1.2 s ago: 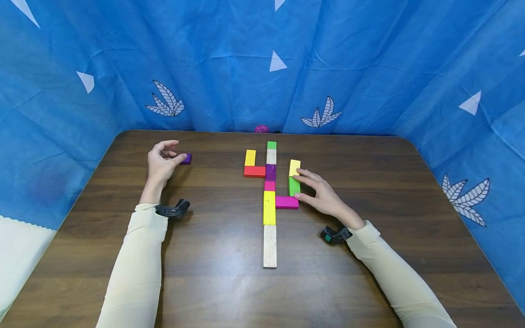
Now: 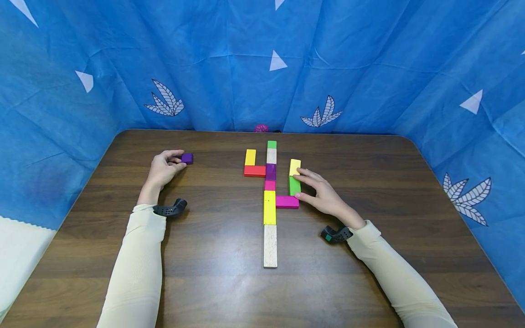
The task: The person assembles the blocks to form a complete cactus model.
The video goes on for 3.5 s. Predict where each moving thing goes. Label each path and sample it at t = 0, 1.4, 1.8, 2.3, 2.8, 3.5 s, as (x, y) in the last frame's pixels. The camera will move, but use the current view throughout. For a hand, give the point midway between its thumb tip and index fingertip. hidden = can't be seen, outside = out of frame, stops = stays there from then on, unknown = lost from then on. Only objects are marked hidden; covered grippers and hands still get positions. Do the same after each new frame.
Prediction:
small purple cube block: (187, 159) (232, 139) (242, 143) (248, 145) stops
left hand: (181, 158) (226, 138) (238, 141) (242, 144) stops

